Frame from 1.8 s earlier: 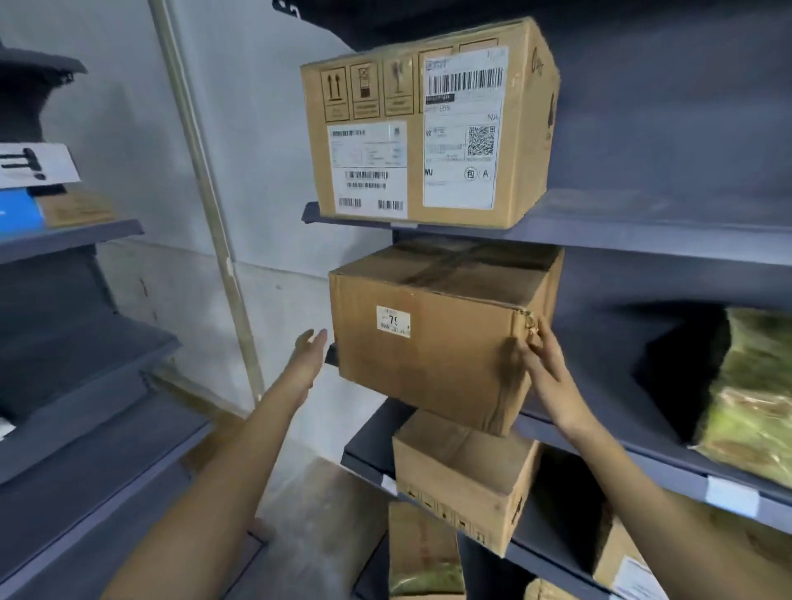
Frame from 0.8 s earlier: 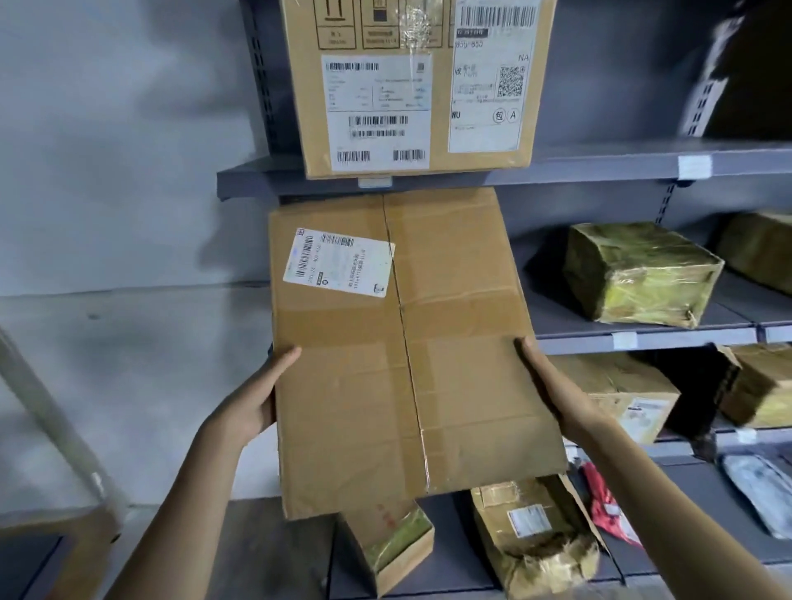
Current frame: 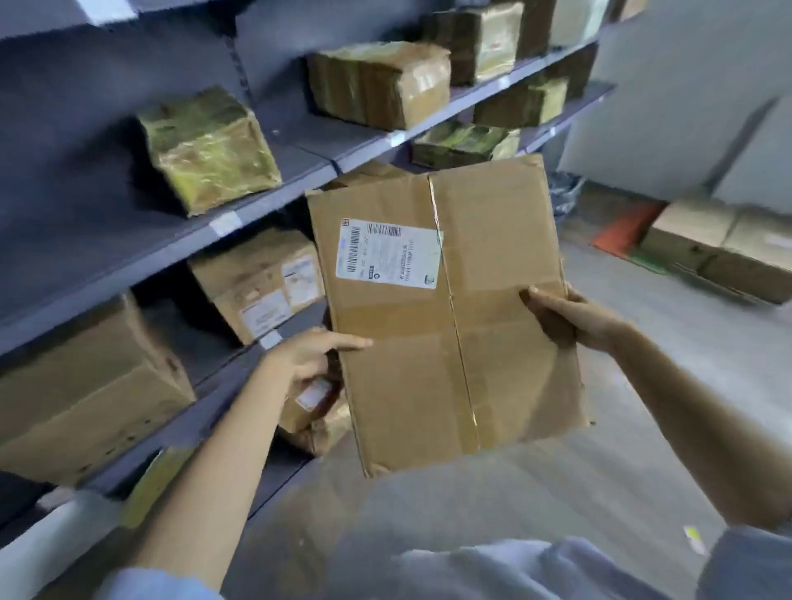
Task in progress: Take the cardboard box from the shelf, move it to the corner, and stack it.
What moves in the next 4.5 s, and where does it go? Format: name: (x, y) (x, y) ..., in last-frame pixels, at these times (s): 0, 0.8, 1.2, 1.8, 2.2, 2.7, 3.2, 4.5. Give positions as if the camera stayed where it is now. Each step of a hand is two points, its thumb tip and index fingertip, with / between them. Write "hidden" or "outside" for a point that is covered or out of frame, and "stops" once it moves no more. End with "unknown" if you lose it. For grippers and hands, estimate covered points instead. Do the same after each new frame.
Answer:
large cardboard box with a white shipping label on top: (448, 315) (739, 207) outside outside outside outside outside outside
left hand: (368, 342)/(375, 332) (679, 182)/(668, 196) outside outside outside/(778, 146) (774, 193)/(761, 199) (776, 204)/(762, 222) outside
right hand: (530, 289)/(523, 286) outside outside outside outside outside outside outside

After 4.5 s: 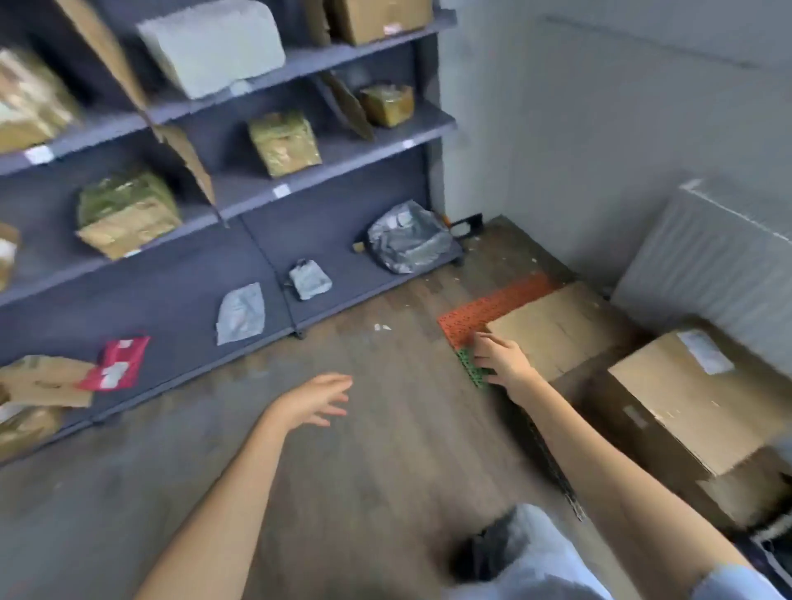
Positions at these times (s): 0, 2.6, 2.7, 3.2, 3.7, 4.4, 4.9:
left hand: (352, 380)/(353, 380) outside outside outside outside outside outside
right hand: (478, 343)/(471, 339) outside outside outside outside outside outside

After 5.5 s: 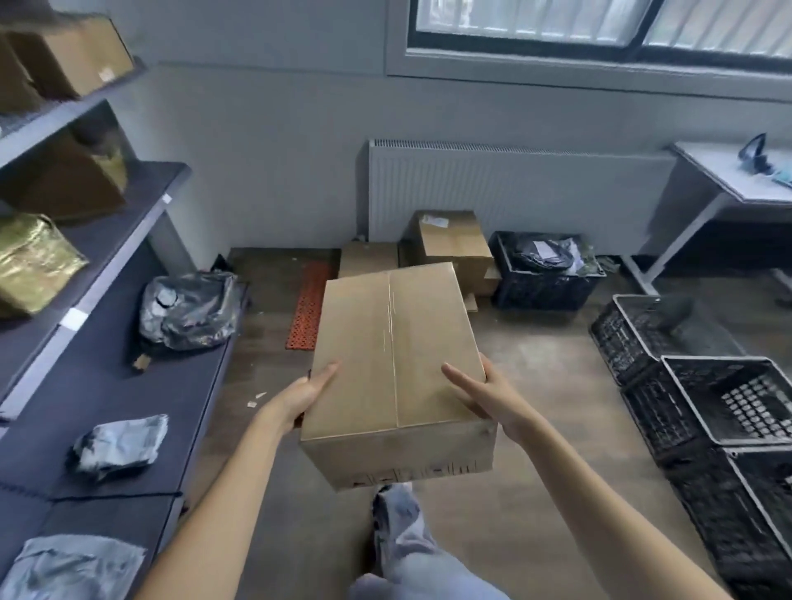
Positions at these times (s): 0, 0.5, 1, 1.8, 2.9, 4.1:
plain cardboard box with printed handling symbols: (396, 371) (337, 242) (360, 221) (373, 272) (371, 245) (371, 245)
left hand: (338, 360)/(345, 373) (293, 212)/(284, 237) (334, 184)/(333, 191) (355, 265)/(345, 273) (336, 260)/(336, 267) outside
right hand: (439, 366)/(445, 354) (356, 198)/(366, 194) (370, 197)/(378, 203) (372, 269)/(376, 274) (371, 246)/(376, 250) (302, 589)/outside

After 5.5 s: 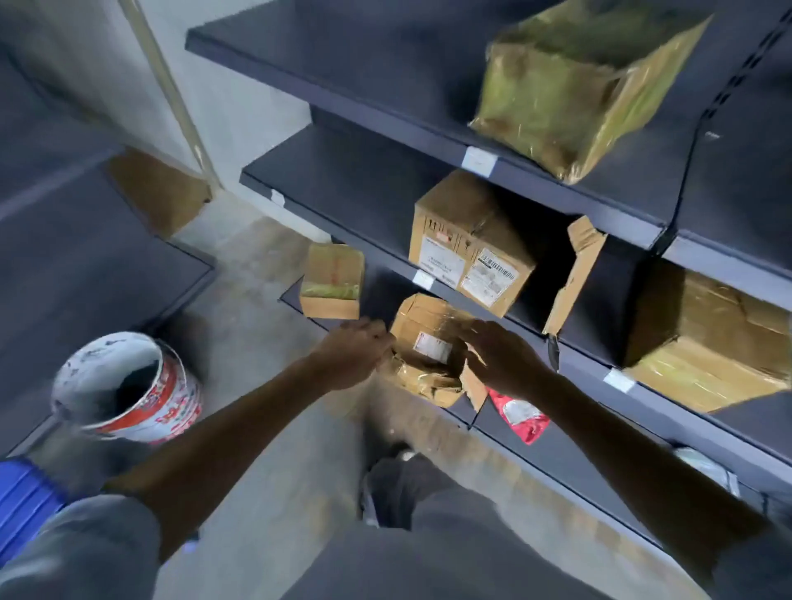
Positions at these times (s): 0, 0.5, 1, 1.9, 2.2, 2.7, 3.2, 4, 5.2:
cardboard box with red handwriting on top: (470, 244) (476, 245) (446, 240) (390, 299) (413, 523) hidden hidden hidden outside
left hand: (380, 349)/(391, 333) (409, 243)/(446, 207) (395, 222)/(414, 203) (326, 312)/(333, 327) (339, 487)/(351, 501) outside unknown
right hand: (465, 349)/(451, 325) (503, 286)/(540, 249) (462, 271)/(500, 280) (398, 371)/(413, 371) outside unknown

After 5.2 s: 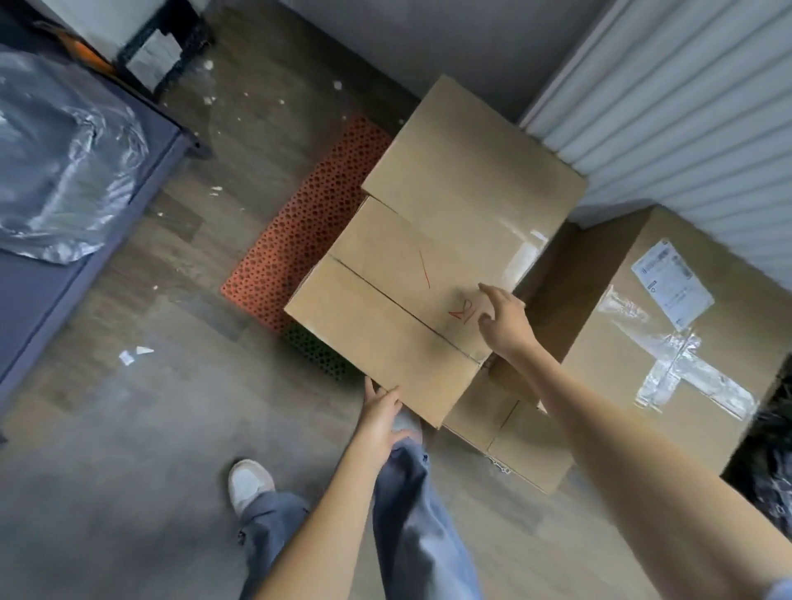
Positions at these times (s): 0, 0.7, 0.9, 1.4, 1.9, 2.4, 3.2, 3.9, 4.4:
cardboard box with red handwriting on top: (402, 309) (396, 329) stops
left hand: (402, 387)/(375, 372) (68, 540)/(89, 490) outside unknown
right hand: (487, 317)/(482, 285) (177, 429)/(181, 397) outside unknown

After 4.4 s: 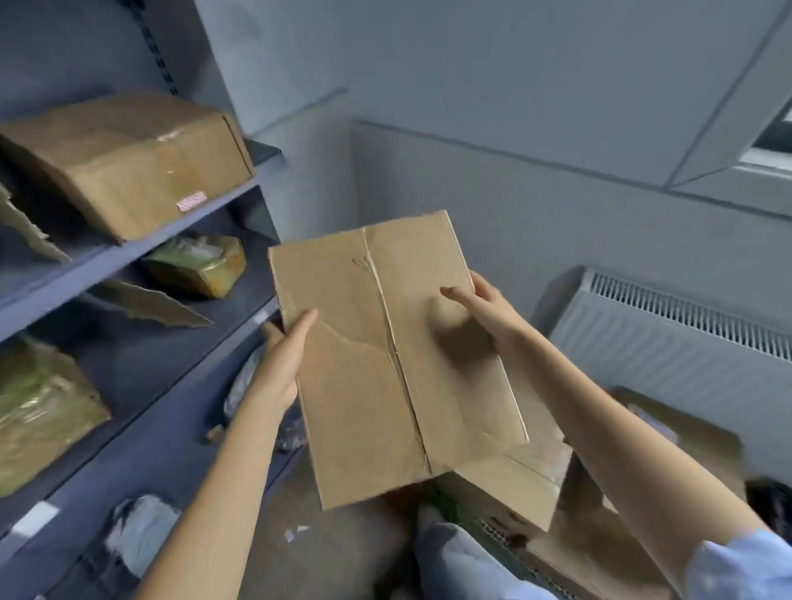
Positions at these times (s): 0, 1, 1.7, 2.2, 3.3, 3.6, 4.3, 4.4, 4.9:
cardboard box with white labels and a red sticker: (394, 356) (526, 438) (541, 354) (537, 362) hidden hidden hidden hidden hidden
left hand: (313, 308)/(270, 313) (505, 469)/(501, 483) (533, 391)/(506, 393) (514, 415)/(506, 412) unknown
right hand: (442, 289)/(439, 277) (557, 436)/(574, 419) (576, 392)/(585, 374) (549, 415)/(555, 389) unknown

